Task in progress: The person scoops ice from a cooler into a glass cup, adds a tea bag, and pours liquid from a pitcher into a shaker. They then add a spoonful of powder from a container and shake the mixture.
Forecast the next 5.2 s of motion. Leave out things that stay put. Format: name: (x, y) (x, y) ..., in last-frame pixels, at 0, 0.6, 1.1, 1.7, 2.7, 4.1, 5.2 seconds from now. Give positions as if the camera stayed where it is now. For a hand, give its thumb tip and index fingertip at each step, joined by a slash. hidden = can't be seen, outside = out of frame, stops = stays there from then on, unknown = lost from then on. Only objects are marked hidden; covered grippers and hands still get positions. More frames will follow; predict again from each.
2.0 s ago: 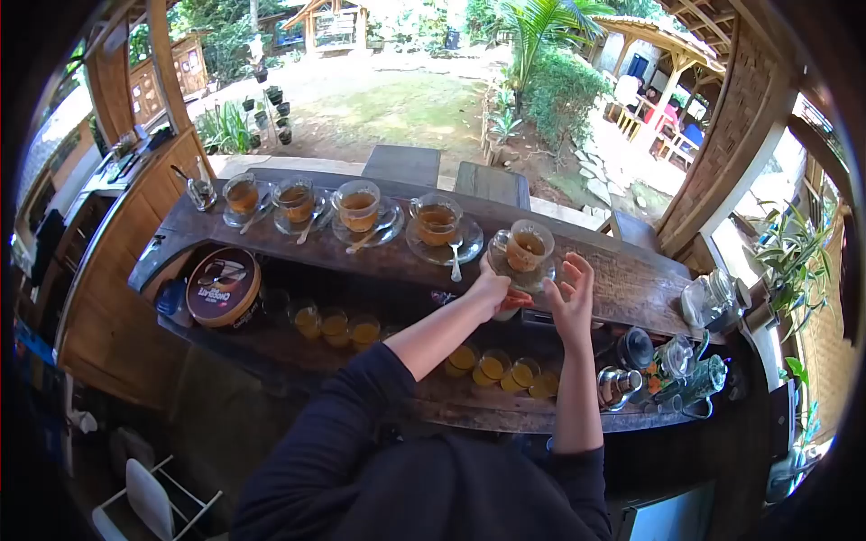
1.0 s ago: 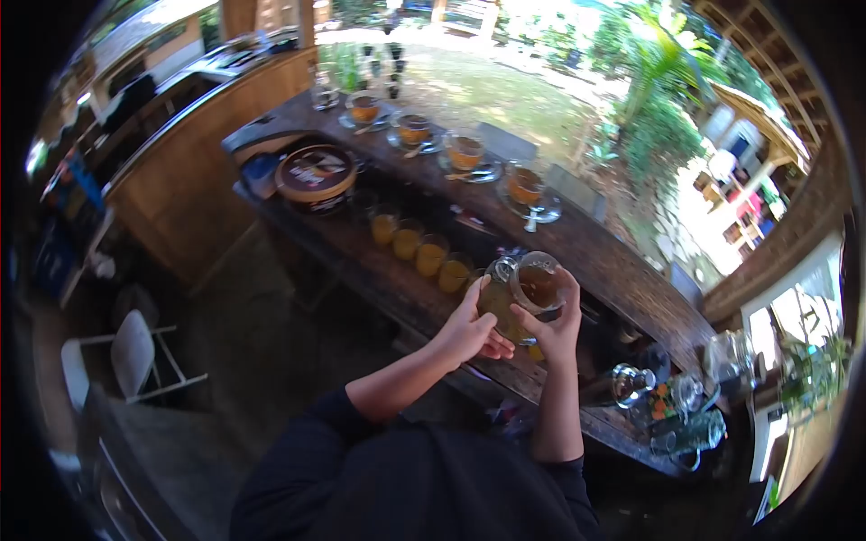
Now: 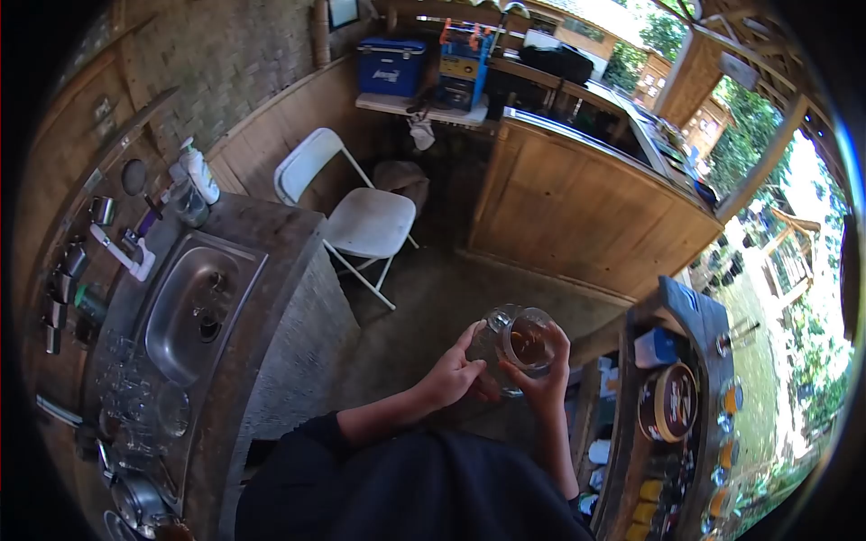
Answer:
glass cup of tea: (530, 342) (523, 177) (486, 127) (426, 86) (405, 70) (395, 95) (395, 93)
clear glass saucer: (505, 356) (510, 192) (479, 137) (421, 94) (403, 81) (393, 96) (394, 94)
blue cooler's hinged lid: (392, 46) (392, 46) (392, 46) (392, 46) (392, 46) (391, 46) (402, 26)
left hand: (483, 362)/(480, 321) (497, 207)/(484, 190) (471, 150)/(460, 142) (414, 105)/(406, 102) (401, 92)/(393, 92) (388, 103)/(381, 105) (400, 13)/(393, 9)
right hand: (506, 365)/(550, 324) (512, 201)/(530, 171) (481, 147)/(495, 122) (424, 98)/(431, 87) (407, 82)/(404, 75) (411, 55)/(422, 49) (408, 28)/(409, 29)

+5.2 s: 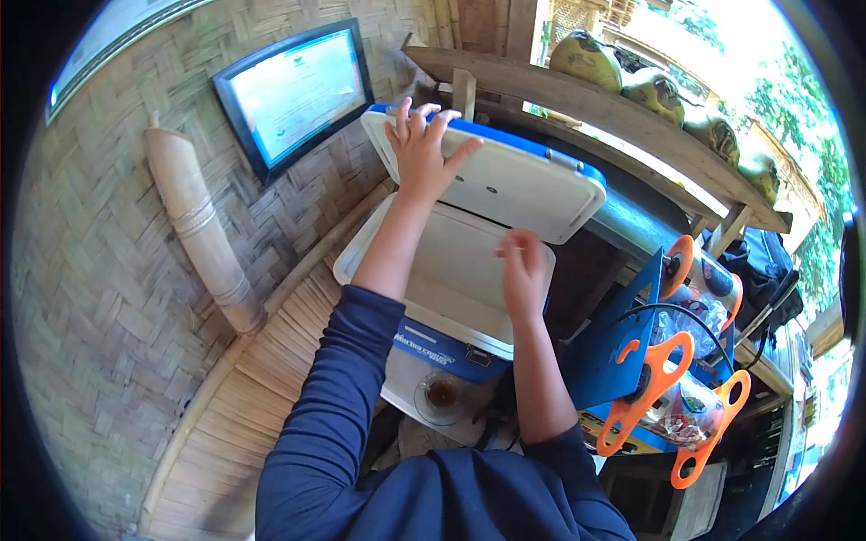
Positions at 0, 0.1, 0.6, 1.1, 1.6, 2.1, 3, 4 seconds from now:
metal ice scoop: hidden hidden (443, 323) (442, 311) (441, 300) (448, 311) (462, 330) (453, 325)
left hand: (481, 146)/(454, 117) (489, 134)/(461, 109) (463, 145)/(436, 113) (462, 151)/(436, 120) (461, 151)/(433, 120) (461, 152)/(428, 118) stops
right hand: (505, 240)/(508, 235) (461, 241)/(467, 234) (446, 309)/(446, 303) (427, 344)/(429, 339) (449, 306)/(450, 295) (441, 302)/(442, 305) (452, 321)/(455, 321) (455, 319)/(454, 320)

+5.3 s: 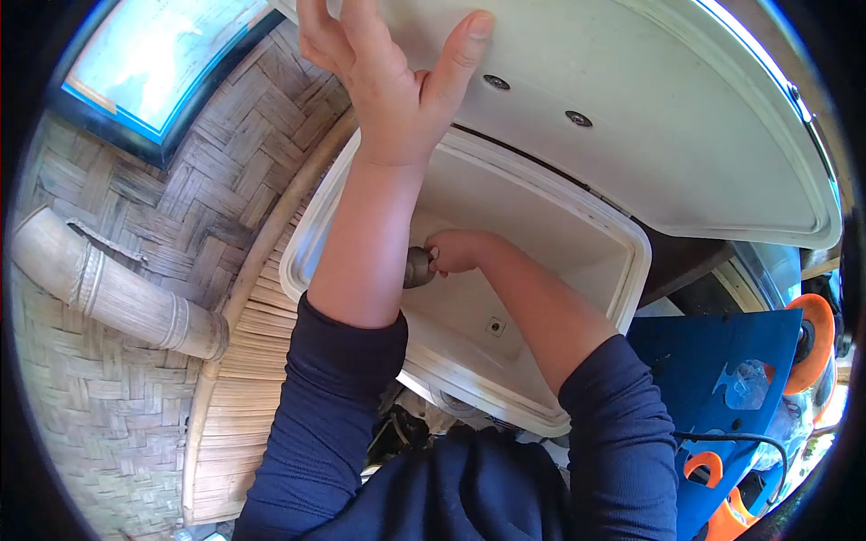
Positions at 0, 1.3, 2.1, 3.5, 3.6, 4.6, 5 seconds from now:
blue cooler's hinged lid: (575, 95) (574, 97) (555, 72) (467, 244) (465, 244) (465, 239) (465, 249)
metal ice scoop: (418, 266) (416, 274) (390, 267) (489, 419) (489, 420) (492, 440) hidden
ice chunk: hidden hidden (397, 259) (493, 426) (492, 425) (445, 439) (445, 439)
left hand: (479, 22)/outside (483, 22)/outside (392, 39)/outside (339, 359)/(307, 315) (337, 361)/(303, 315) (341, 362)/(293, 314) (346, 357)/(314, 318)
right hand: (435, 273)/(430, 264) (425, 275)/(414, 262) (416, 265)/(404, 253) (511, 442)/(508, 426) (508, 442)/(505, 426) (529, 484)/(531, 464) (518, 398)/(515, 387)

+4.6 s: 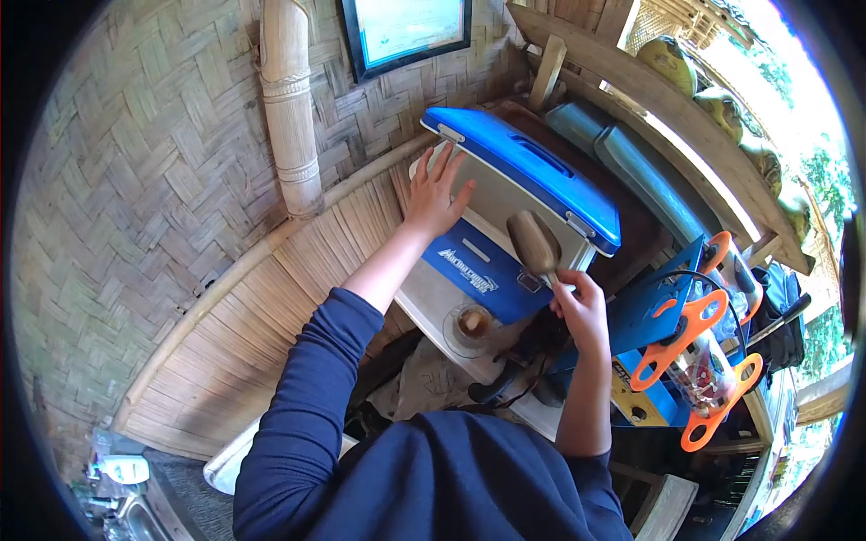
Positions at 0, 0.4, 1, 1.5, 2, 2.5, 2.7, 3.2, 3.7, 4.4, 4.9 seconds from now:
glass cup of tea: (472, 323) (472, 323) (472, 323) (472, 323) (472, 322) (464, 339) (439, 362) (346, 490) outside hidden hidden
clear glass saucer: (470, 330) (470, 330) (470, 330) (470, 330) (463, 332) (454, 349) (433, 371) (355, 491) outside outside hidden
blue cooler's hinged lid: (525, 170) (520, 181) (517, 198) stops
ice chunk: (472, 322) (472, 322) (472, 322) (472, 322) (472, 327) (463, 344) (438, 371) (346, 507) outside hidden hidden
left hand: (471, 187)/(463, 155) (463, 197)/(455, 173) (441, 233)/(431, 211) (429, 332)/(460, 332) (458, 345)/(442, 329) (451, 366)/(431, 345) (431, 393)/(407, 371) (365, 503)/(336, 499) outside outside unknown
right hand: (556, 285)/(554, 279) (541, 256)/(538, 253) (558, 305)/(575, 278) (446, 366)/(440, 346) (465, 343)/(486, 306) (457, 356)/(468, 319) (438, 382)/(444, 340) (365, 502)/(331, 470) outside unknown

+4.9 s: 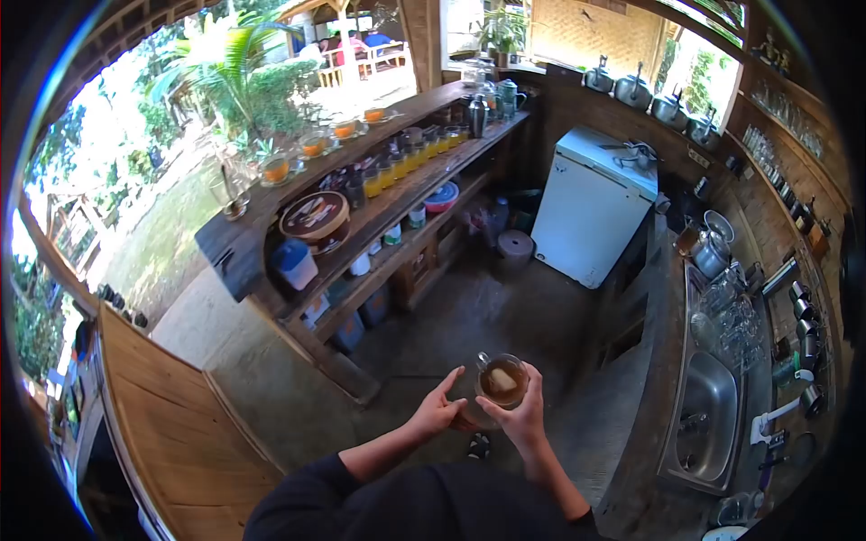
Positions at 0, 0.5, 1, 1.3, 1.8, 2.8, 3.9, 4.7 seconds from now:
glass cup of tea: (503, 380) (519, 313) (510, 248) (476, 181) (446, 108) (403, 97) stops
clear glass saucer: (483, 394) (503, 338) (498, 282) (469, 211) (444, 125) (406, 106) stops
ice chunk: (502, 380) (517, 315) (511, 250) (477, 182) (447, 108) (403, 95) stops
left hand: (466, 399)/(460, 365) (488, 346)/(475, 319) (486, 291)/(469, 271) (460, 218)/(445, 206) (438, 129)/(428, 121) (411, 110)/(393, 113) (412, 110)/(398, 117) (442, 96)/(434, 99)
right hand: (482, 400)/(522, 366) (504, 338)/(531, 298) (498, 275)/(515, 239) (469, 204)/(483, 176) (443, 119)/(452, 104) (408, 98)/(395, 90) (425, 86)/(419, 75) (524, 62)/(524, 59)

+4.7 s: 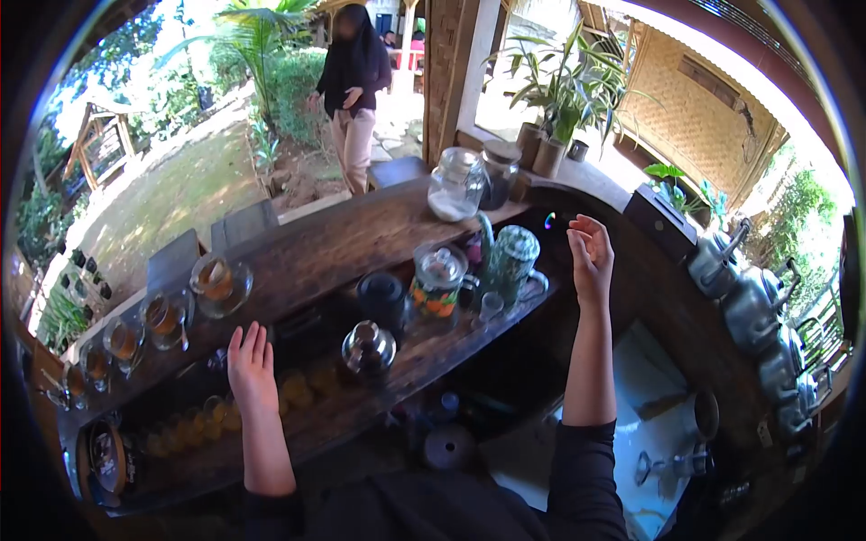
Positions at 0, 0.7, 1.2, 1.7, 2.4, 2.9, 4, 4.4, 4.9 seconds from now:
small metal teaspoon: hidden hidden hidden hidden (235, 276) (244, 301) (225, 307) stops
steel cocktail shaker: (367, 350) (367, 350) (367, 350) (367, 350) (367, 350) (367, 350) (371, 348) (295, 410) (245, 427)
left hand: (240, 341)/(239, 327) (300, 381)/(297, 367) (309, 367)/(308, 353) (278, 372)/(283, 359) (165, 433)/(166, 425) (181, 438)/(182, 431) (235, 435)/(241, 427) (290, 474)/(249, 411) (264, 487)/(215, 430)
right hand: (573, 231)/(578, 216) (541, 138)/(549, 131) (545, 138)/(548, 134) (556, 78)/(564, 62) (235, 285)/(236, 278) (234, 299)/(238, 295) (348, 370)/(359, 325) (276, 436)/(272, 348) (224, 449)/(200, 376)

